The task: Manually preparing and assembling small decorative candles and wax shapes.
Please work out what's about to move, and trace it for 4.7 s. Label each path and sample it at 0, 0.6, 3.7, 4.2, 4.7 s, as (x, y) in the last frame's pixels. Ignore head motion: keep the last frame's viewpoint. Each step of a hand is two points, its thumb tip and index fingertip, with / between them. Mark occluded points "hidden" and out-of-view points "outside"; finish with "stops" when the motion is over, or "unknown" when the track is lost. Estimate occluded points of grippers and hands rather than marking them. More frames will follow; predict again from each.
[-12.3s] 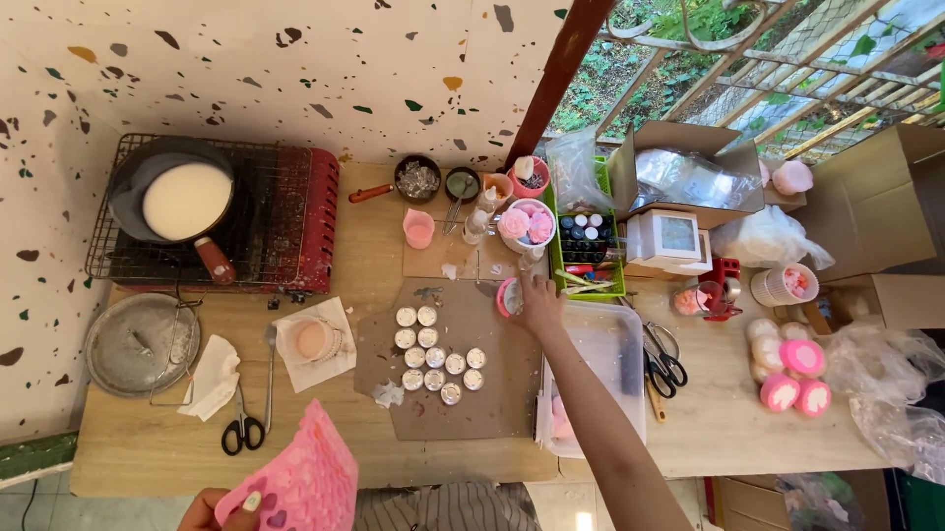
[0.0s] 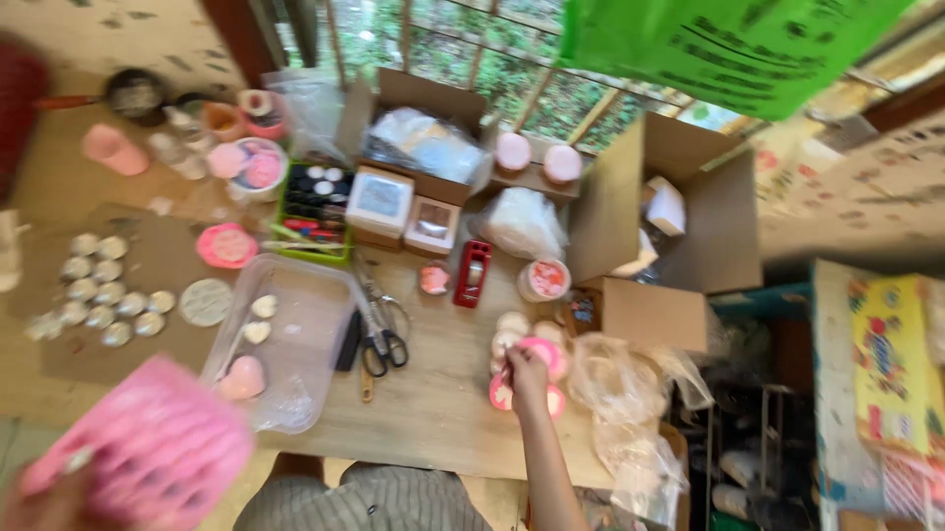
pink silicone heart mold tray: hidden (321, 396) outside (325, 461) (325, 424)
right hand: (510, 347)/(505, 348) (433, 352)/(398, 323) unknown

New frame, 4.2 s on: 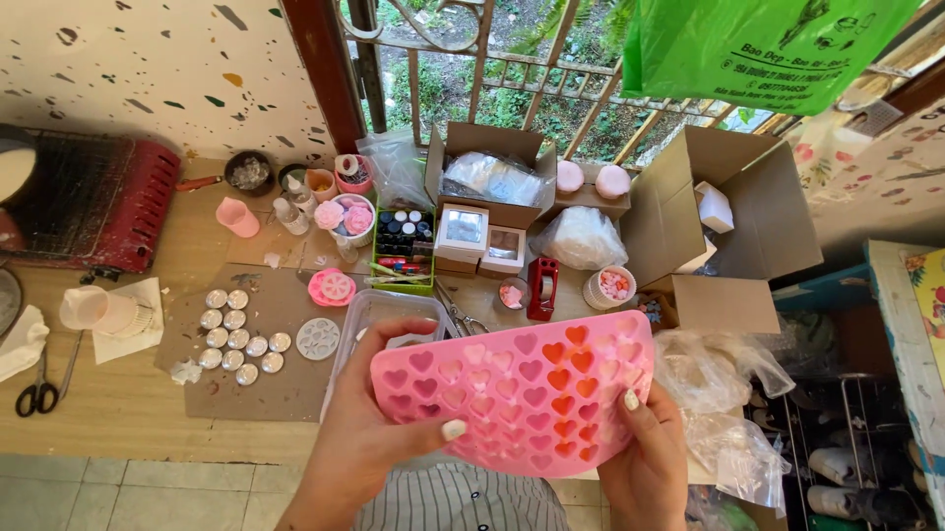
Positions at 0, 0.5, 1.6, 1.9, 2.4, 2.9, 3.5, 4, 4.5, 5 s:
pink silicone heart mold tray: (512, 392) (499, 371) (499, 337) (508, 352) (515, 382) (524, 376) (517, 366) (515, 383) (515, 386) (522, 388)
left hand: (454, 420)/(430, 328) (416, 328)/(454, 303) (437, 343)/(441, 318) (437, 339)/(436, 319) (519, 325)/(524, 330) (517, 327)/(512, 336) (518, 337)/(516, 339) (519, 342)/(521, 344) (516, 337)/(521, 341) (522, 348)/(526, 354)
right hand: (634, 396)/(607, 361) (595, 357)/(574, 335) (574, 339)/(561, 316) (582, 346)/(563, 326) (548, 360)/(535, 352) (550, 354)/(541, 347) (537, 349)/(543, 332) (548, 342)/(548, 342) (548, 349)/(552, 347) (546, 364)/(549, 359)

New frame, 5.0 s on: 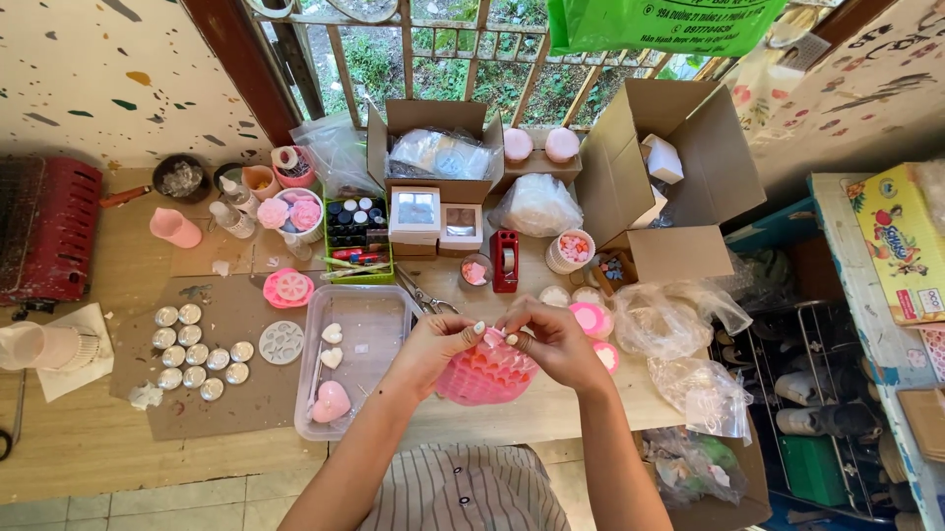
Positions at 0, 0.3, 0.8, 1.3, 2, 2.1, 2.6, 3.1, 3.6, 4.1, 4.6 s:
pink silicone heart mold tray: (486, 367) (488, 373) (491, 364) (485, 362) (486, 357) (486, 360) (474, 353) (474, 352) (453, 334) (455, 334) (431, 327)
small pink wax heart: hidden hidden hidden hidden hidden hidden (485, 311) (503, 306) (519, 302) (513, 313) (519, 307)
left hand: (482, 329)/(487, 333) (478, 325)/(478, 329) (484, 322)/(484, 327) (483, 316)/(483, 322) (478, 322)/(477, 323) (478, 321)/(477, 322) (474, 317)/(469, 316) (466, 316)/(456, 316) (431, 306)/(426, 310) (426, 306)/(425, 309) (397, 306)/(402, 308)
right hand: (505, 341)/(507, 336) (504, 331)/(509, 326) (507, 331)/(509, 324) (506, 325)/(511, 320) (499, 321)/(504, 317) (497, 319)/(502, 315) (478, 327)/(489, 308) (496, 316)/(489, 307) (533, 306)/(521, 301) (524, 315)/(519, 310) (536, 325)/(521, 297)

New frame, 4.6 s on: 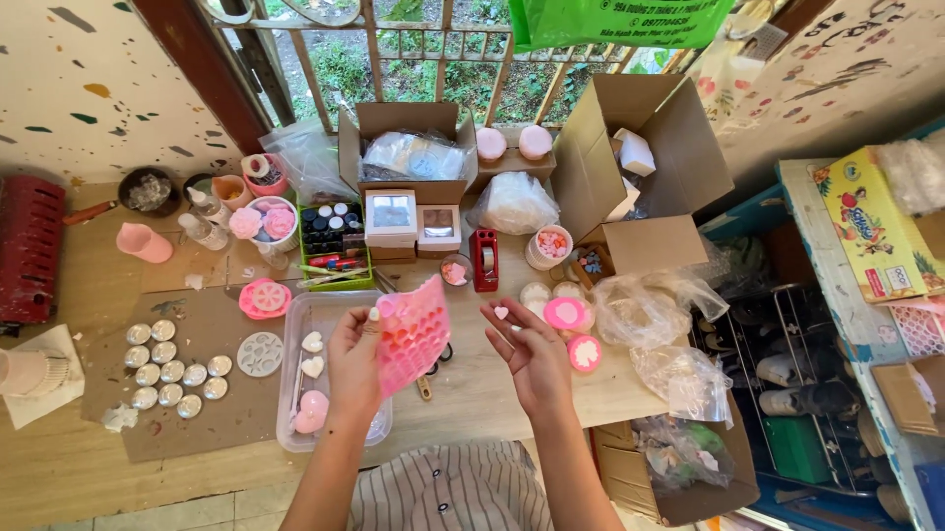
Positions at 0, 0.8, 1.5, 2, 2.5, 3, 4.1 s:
pink silicone heart mold tray: (412, 333) (331, 400) (299, 449) (262, 475) outside outside outside
small pink wax heart: (501, 311) (567, 279) (558, 267) hidden hidden hidden hidden
plastic pouring cup of pink wax: (18, 372) (18, 372) (18, 372) (18, 372) (18, 372) (24, 393) (67, 415)
left hand: (377, 314)/(382, 315) (283, 401)/(289, 399) (242, 458)/(252, 467) (192, 490)/(202, 483) outside outside outside
right hand: (518, 329)/(502, 301) (568, 281)/(571, 270) (560, 271)/(562, 262) (530, 305)/(525, 303) (207, 359)/(205, 362) (60, 417)/(50, 363) (60, 343)/(79, 346)

